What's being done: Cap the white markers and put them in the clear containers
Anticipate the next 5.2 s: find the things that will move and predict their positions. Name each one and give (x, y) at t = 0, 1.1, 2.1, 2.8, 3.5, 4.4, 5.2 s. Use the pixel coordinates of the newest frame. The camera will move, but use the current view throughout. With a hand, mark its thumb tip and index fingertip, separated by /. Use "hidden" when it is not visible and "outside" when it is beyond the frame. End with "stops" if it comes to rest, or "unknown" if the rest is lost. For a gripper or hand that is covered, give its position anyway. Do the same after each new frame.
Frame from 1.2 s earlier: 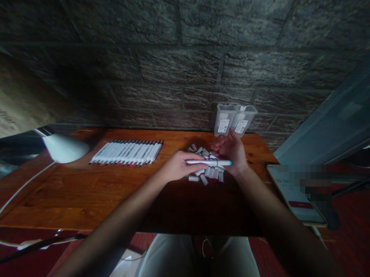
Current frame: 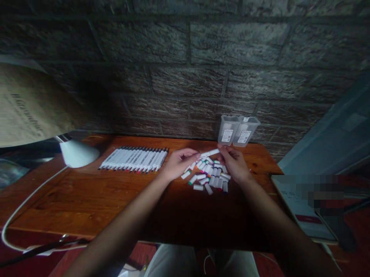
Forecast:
white marker with teal ends: (205, 155) (217, 158) (215, 154) (261, 109) (224, 128) (225, 132) (225, 132)
white cap with teal end: (216, 152) (227, 141) (228, 139) (277, 108) hidden (227, 122) (227, 122)
white marker with yellow tip: (164, 160) (164, 160) (164, 160) (164, 160) (164, 160) hidden (181, 153)
left hand: (201, 157)/(200, 157) (209, 174)/(211, 173) (207, 165)/(208, 163) (196, 155)/(199, 154) (197, 157)/(201, 155) (165, 154)/(161, 156) (182, 156)/(182, 156)
right hand: (220, 146)/(220, 159) (229, 143)/(227, 143) (226, 145)/(228, 137) (266, 112)/(276, 112) (223, 120)/(222, 122) (232, 145)/(229, 154) (223, 150)/(222, 158)

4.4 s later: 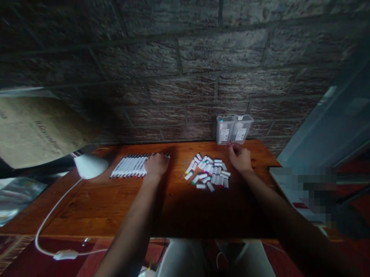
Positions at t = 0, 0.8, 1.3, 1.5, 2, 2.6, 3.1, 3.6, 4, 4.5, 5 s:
white marker with yellow tip: hidden (182, 156) (188, 154) (188, 153) (189, 153) (190, 154) (199, 163) (212, 160) (217, 157) (218, 157) (223, 153)
left hand: (168, 158)/(164, 160) (183, 159)/(183, 158) (188, 153)/(187, 149) (188, 152)/(187, 149) (189, 153)/(190, 148) (192, 156)/(193, 148) (203, 166)/(195, 164) (193, 160)/(189, 164) (192, 172)/(189, 172) (190, 169)/(188, 168) (198, 164)/(197, 157)
right hand: (228, 144)/(227, 152) (221, 149)/(220, 157) (208, 169)/(205, 167) (209, 170)/(206, 169) (208, 171)/(207, 173) (211, 159)/(208, 160) (208, 159)/(206, 155) (217, 149)/(218, 149) (218, 148)/(219, 146) (221, 147)/(220, 143) (223, 150)/(220, 138)

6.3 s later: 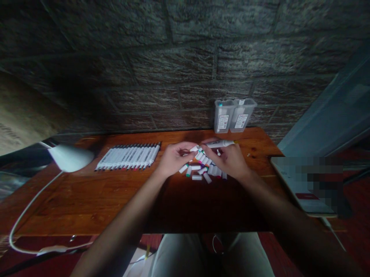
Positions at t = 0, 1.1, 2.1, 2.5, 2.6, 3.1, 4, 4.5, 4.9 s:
white marker with yellow tip: (220, 144) (233, 129) (224, 133) (226, 131) (215, 140) (206, 157) (205, 155) stops
white cap with yellow end: (194, 148) (196, 146) (196, 147) (191, 143) (190, 139) (183, 137) (186, 138) (192, 141) (192, 143)
left hand: (198, 154)/(198, 147) (200, 154)/(199, 145) (200, 154)/(198, 147) (196, 147)/(195, 141) (193, 144)/(194, 137) (182, 137)/(183, 135) (188, 140)/(187, 133) (192, 144)/(190, 139) (193, 144)/(190, 140)
right hand: (206, 147)/(203, 144) (224, 127)/(219, 135) (212, 135)/(212, 146) (215, 135)/(218, 148) (208, 147)/(210, 158) (198, 164)/(198, 172) (197, 162)/(192, 164) (198, 157)/(198, 158) (197, 158)/(201, 159)

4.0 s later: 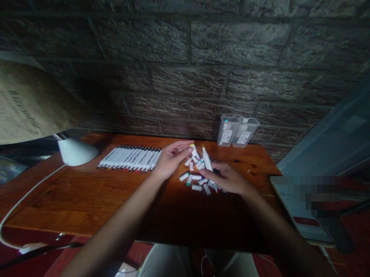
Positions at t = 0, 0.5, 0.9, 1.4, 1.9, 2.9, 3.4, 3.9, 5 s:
white marker with yellow tip: (209, 167) (210, 164) (209, 165) (229, 151) (232, 151) (228, 148) (225, 151) (223, 156) (224, 161)
white cap with yellow end: (193, 148) (198, 152) (198, 153) (195, 148) (200, 154) (206, 155) (205, 155) (208, 160) (209, 166)
left hand: (195, 151)/(194, 144) (198, 155)/(196, 150) (199, 155)/(196, 151) (194, 151)/(193, 144) (200, 159)/(196, 152) (203, 161)/(201, 155) (204, 161)/(201, 159) (203, 164)/(204, 156) (207, 174)/(210, 165)
right hand: (201, 173)/(196, 175) (202, 168)/(201, 169) (200, 168)/(203, 170) (215, 151)/(214, 163) (219, 148)/(215, 158) (216, 152)/(213, 151) (217, 150)/(215, 160) (221, 148)/(228, 165) (221, 151)/(230, 166)

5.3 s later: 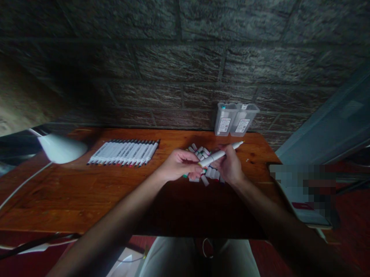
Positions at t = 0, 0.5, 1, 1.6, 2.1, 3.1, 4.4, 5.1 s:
white marker with yellow tip: (220, 155) (220, 143) (198, 127) (201, 134) (200, 134) (202, 143) (213, 162) (212, 163)
white cap with yellow end: (205, 163) (207, 150) (186, 137) (188, 140) (187, 140) (184, 146) (192, 161) (193, 164)
white cap with yellow end: hidden (225, 168) (225, 167) (223, 162) (229, 142) (220, 139) (235, 164) (231, 163)
left hand: (205, 172)/(201, 172) (203, 153)/(203, 161) (188, 139)/(188, 140) (192, 141)/(191, 144) (190, 141)/(190, 141) (195, 147)/(195, 147) (207, 166)/(207, 167) (207, 167)/(208, 169)
right hand: (217, 140)/(225, 157) (211, 144)/(215, 156) (227, 166)/(225, 166) (226, 166)/(224, 165) (229, 145)/(229, 140) (224, 138)/(223, 140) (248, 121)/(231, 144) (248, 122)/(231, 145)

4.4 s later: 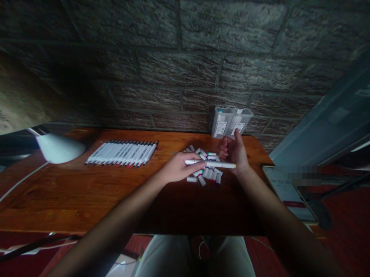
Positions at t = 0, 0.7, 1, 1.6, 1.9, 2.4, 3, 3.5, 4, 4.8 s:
white marker with yellow tip: (210, 164) (209, 164) (207, 165) (207, 166) (208, 166) (209, 163) (196, 151) (198, 151) (198, 152) (195, 152)
white cap with yellow end: (190, 162) (191, 165) (190, 165) (191, 166) (191, 165) (191, 164) (181, 153) (183, 153) (183, 155) (180, 154)
white cap with yellow end: (230, 165) (227, 164) (224, 166) (224, 167) (225, 167) (227, 162) (209, 149) (212, 148) (213, 150) (210, 148)
left hand: (205, 167)/(204, 169) (204, 168)/(205, 170) (204, 169)/(204, 171) (204, 170)/(203, 172) (204, 170)/(203, 172) (204, 166)/(204, 166) (193, 152)/(193, 151) (194, 156)/(195, 150) (195, 155)/(195, 155) (193, 154)/(191, 159)
right hand: (242, 126)/(227, 147) (242, 127)/(227, 148) (235, 130)/(224, 151) (232, 133)/(224, 155) (233, 132)/(226, 154) (236, 128)/(225, 147) (212, 146)/(210, 146) (214, 144)/(211, 147) (214, 141)/(219, 156) (214, 152)/(210, 146)

